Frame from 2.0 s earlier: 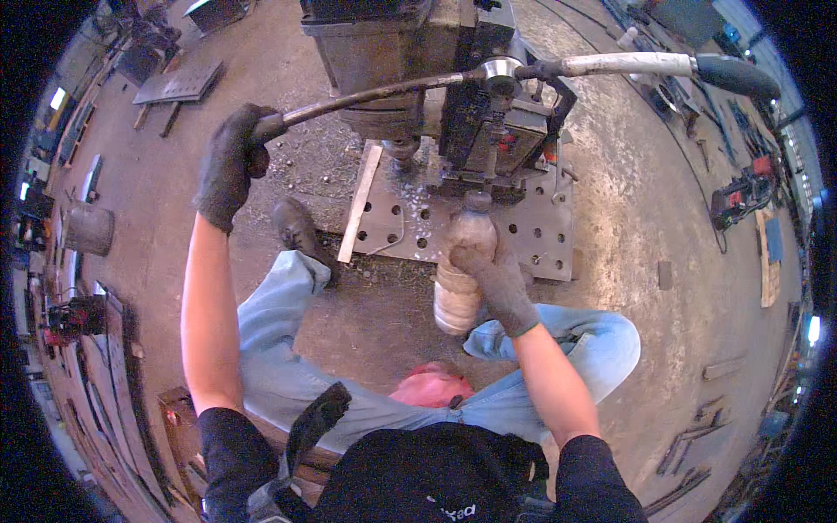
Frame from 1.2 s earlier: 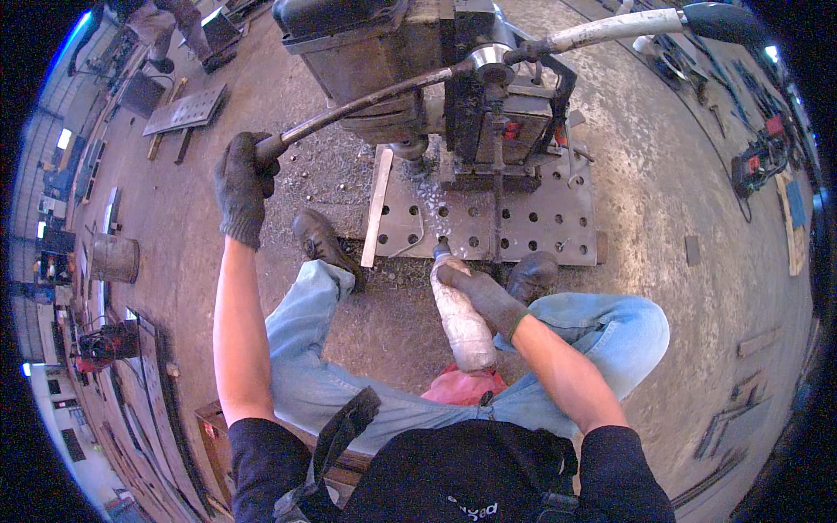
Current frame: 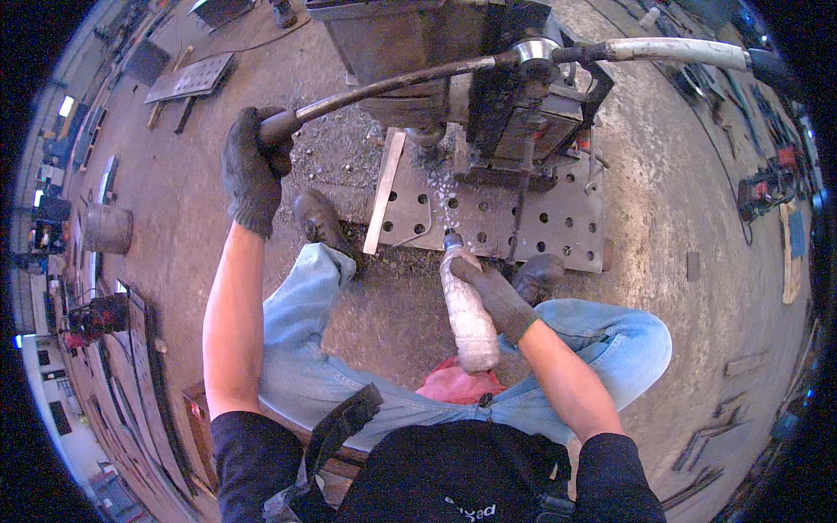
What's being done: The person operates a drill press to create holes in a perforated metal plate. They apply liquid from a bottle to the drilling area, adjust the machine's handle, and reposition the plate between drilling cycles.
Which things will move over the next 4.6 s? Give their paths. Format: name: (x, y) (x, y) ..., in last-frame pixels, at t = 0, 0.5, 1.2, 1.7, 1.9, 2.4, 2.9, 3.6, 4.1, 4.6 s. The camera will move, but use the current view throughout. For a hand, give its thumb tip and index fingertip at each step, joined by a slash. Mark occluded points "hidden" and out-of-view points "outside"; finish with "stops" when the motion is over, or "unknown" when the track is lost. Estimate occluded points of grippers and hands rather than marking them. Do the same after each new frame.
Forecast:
left hand: (248, 111)/(283, 114) (249, 112)/(282, 114) (309, 119)/(280, 120) (309, 128)/(283, 126) stops

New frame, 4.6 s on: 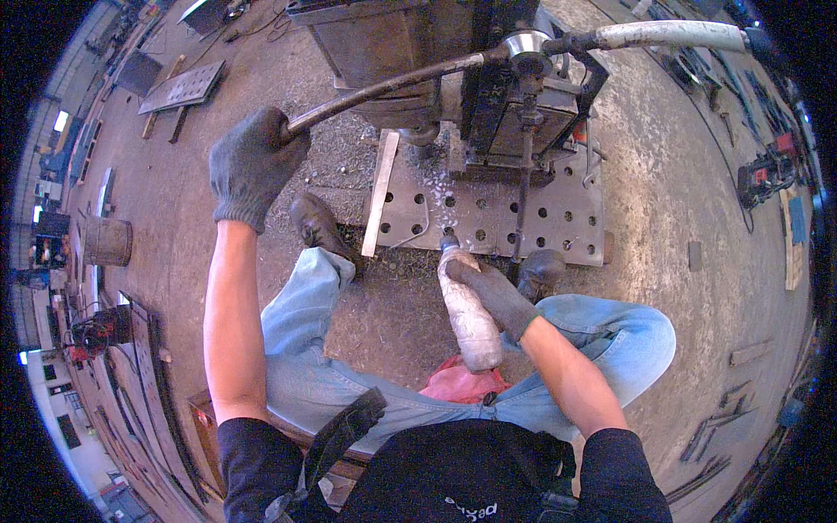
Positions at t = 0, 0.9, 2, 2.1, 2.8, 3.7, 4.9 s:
plastic squeeze bottle: (468, 305) (463, 318) (463, 288) stops
right hand: (451, 267)/(449, 273) (451, 290)/(448, 300) (452, 271)/(449, 270) (451, 271)/(449, 272) (453, 267)/(450, 272) (451, 268)/(449, 270) (454, 261)/(450, 258)

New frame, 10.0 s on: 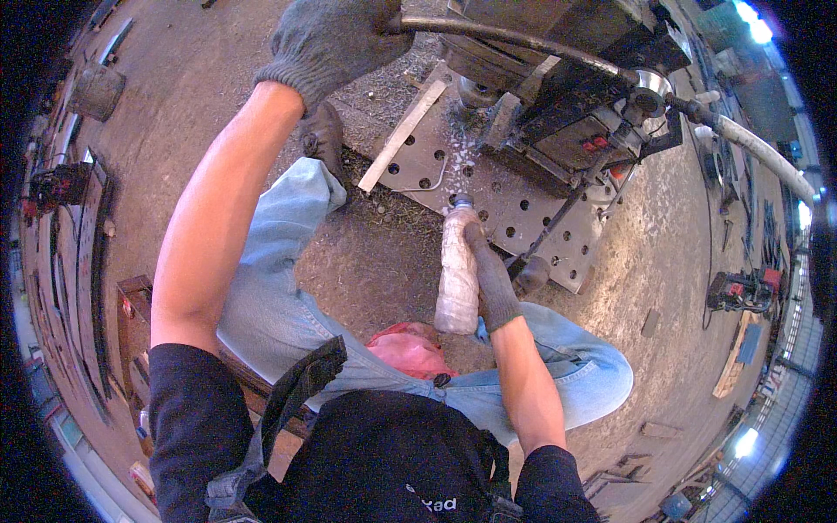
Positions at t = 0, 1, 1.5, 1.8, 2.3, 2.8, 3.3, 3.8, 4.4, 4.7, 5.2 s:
right hand: (473, 225)/(451, 241) (469, 229)/(458, 230) (469, 227)/(448, 240) (468, 229)/(448, 240) (467, 228)/(447, 240) (464, 227)/(446, 241) (466, 228)/(448, 241) (465, 230)/(447, 242) (461, 236)/(449, 229) (457, 237)/(447, 231) (463, 230)/(446, 242)

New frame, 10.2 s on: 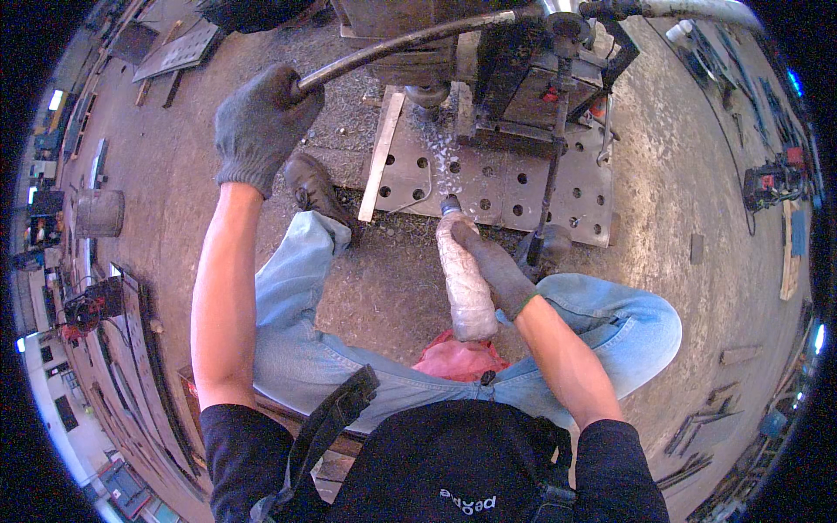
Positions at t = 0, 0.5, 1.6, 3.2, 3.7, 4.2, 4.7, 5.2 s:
right hand: (456, 232)/(449, 252) (457, 230)/(444, 240) (455, 227)/(447, 247) (455, 224)/(443, 247) (459, 225)/(447, 245) (457, 225)/(443, 246) (460, 222)/(448, 240) (468, 220)/(452, 245)

